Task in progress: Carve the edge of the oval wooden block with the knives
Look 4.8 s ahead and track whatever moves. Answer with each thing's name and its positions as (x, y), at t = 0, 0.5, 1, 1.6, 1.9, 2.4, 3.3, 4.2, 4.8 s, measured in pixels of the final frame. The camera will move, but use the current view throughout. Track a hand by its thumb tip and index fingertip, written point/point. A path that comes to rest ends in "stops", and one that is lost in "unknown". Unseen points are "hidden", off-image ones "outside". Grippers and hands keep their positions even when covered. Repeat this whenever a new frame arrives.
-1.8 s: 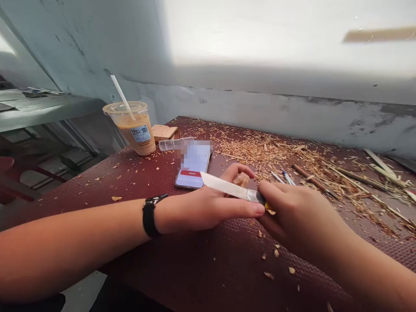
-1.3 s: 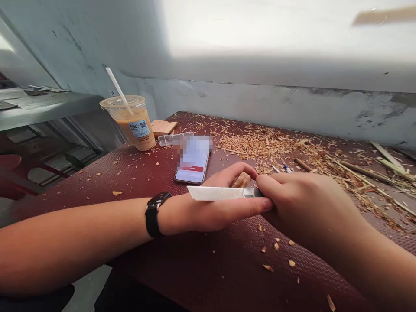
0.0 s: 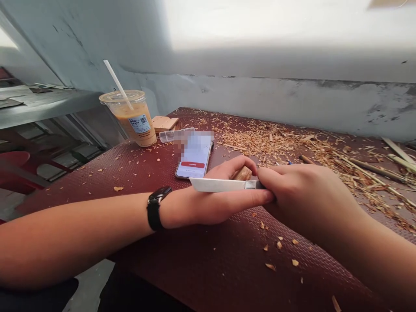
yellow and black utility knife: (250, 185) (248, 185) (250, 188) (250, 183) (249, 189) (254, 170) (254, 171) (252, 183) (249, 192)
left hand: (281, 196)/(262, 181) (271, 198)/(256, 174) (276, 195)/(260, 182) (276, 190)/(260, 176) (276, 200)/(259, 181) (275, 178)/(256, 168) (277, 183)/(254, 173) (279, 198)/(258, 175) (268, 202)/(250, 179)
right hand: (271, 185)/(263, 185) (264, 188)/(267, 193) (269, 186)/(267, 190) (268, 183)/(270, 189) (271, 187)/(265, 191) (268, 179)/(278, 187) (272, 177)/(280, 188) (275, 184)/(277, 194) (264, 195)/(270, 203)

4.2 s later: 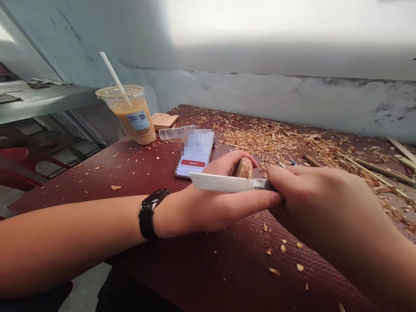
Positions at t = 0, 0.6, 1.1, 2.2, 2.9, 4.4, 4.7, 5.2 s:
oval wooden block: (242, 174) (240, 179) (236, 176) (241, 172) (246, 186) hidden (251, 185) (250, 187)
yellow and black utility knife: (256, 184) (252, 193) (260, 176) (256, 179) (260, 194) (267, 193) (270, 194) (271, 180)
left hand: (287, 202)/(264, 176) (275, 205)/(254, 179) (284, 188)/(255, 169) (287, 196)/(261, 173) (286, 203)/(261, 167) unknown
right hand: (280, 186)/(282, 195) (268, 196)/(274, 205) (282, 185)/(287, 200) (268, 186)/(272, 192) (281, 194)/(284, 200) (293, 199)/(296, 210) (298, 202)/(300, 216) (281, 194)/(286, 197)

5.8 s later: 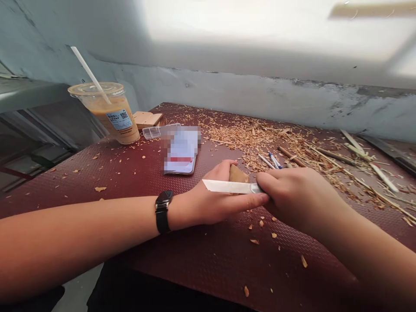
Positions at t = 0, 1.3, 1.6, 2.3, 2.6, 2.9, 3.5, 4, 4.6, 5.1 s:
yellow and black utility knife: (254, 188) (254, 188) (250, 193) (248, 189) (248, 186) (245, 184) (247, 176) (246, 186) (248, 192) (254, 189)
right hand: (269, 189)/(273, 197) (267, 191)/(272, 199) (269, 192)/(268, 202) (272, 186)/(269, 196) (272, 189)/(272, 201) (267, 185)/(265, 193) (259, 181)/(266, 192) (262, 186)/(267, 196) (265, 191)/(268, 201) (278, 193)/(275, 206)

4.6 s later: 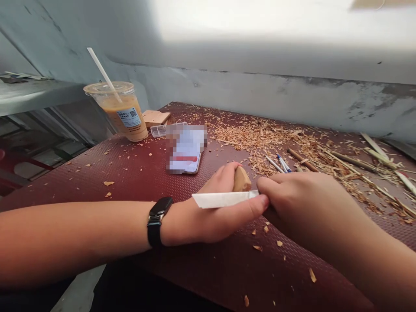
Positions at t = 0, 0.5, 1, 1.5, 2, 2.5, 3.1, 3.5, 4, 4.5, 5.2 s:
oval wooden block: (241, 182) (239, 181) (245, 188) (240, 181) (237, 175) (245, 183) (232, 173) (242, 184) (237, 176) (240, 177) (242, 179)
yellow and black utility knife: (252, 195) (259, 192) (260, 203) (261, 195) (255, 184) (258, 196) (248, 186) (254, 197) (253, 187) (253, 186) (251, 190)
left hand: (269, 198)/(247, 187) (272, 194)/(247, 185) (279, 212)/(251, 178) (275, 201)/(247, 178) (270, 187)/(245, 176) (273, 200)/(249, 184) (263, 183)/(239, 180) (272, 211)/(247, 186) (278, 201)/(244, 180) (267, 195)/(245, 185) (268, 201)/(250, 186)
right hand: (271, 195)/(274, 205) (286, 198)/(282, 212) (281, 202)/(282, 210) (285, 202)/(283, 219) (273, 194)/(274, 204) (272, 193)/(280, 203) (266, 193)/(268, 207) (271, 191)/(274, 200) (270, 197)/(271, 208) (273, 185)/(273, 197) (253, 200)/(261, 202)

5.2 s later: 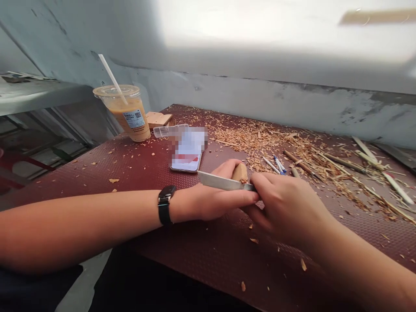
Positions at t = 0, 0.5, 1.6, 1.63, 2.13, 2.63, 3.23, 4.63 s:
oval wooden block: (239, 177) (239, 177) (231, 171) (231, 172) (235, 174) (226, 184) (232, 182) (234, 184)
yellow and black utility knife: (248, 187) (246, 187) (245, 177) (245, 177) (248, 171) (256, 171) (267, 167) (239, 173)
left hand: (262, 196)/(247, 183) (265, 203)/(247, 184) (267, 185)/(238, 178) (267, 185)/(238, 177) (265, 179)/(246, 182) (224, 132)/(252, 172) (247, 180)/(256, 153) (263, 179)/(252, 178)
right hand: (249, 197)/(257, 198) (251, 195)/(257, 198) (258, 186)/(261, 196) (257, 186)/(261, 196) (261, 183)/(262, 191) (240, 179)/(258, 181) (249, 170)/(258, 175) (254, 176)/(254, 181)

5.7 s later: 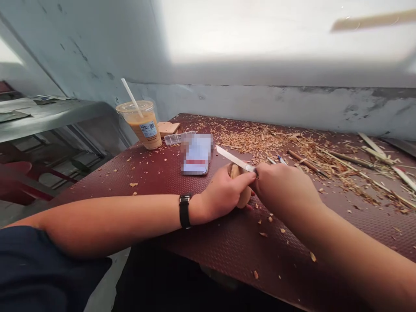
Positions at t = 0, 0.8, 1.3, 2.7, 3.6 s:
oval wooden block: (241, 185) (237, 167) (235, 166) hidden (240, 166)
yellow and black utility knife: (249, 167) (242, 171) (241, 162) (245, 163) (262, 166)
left hand: (262, 174)/(259, 177) (255, 179)/(248, 182) (253, 167)/(240, 180) unknown
right hand: (261, 177)/(262, 184) (255, 173)/(255, 179) (255, 168)/(254, 176) (248, 170)/(254, 178) (244, 172)/(247, 177)

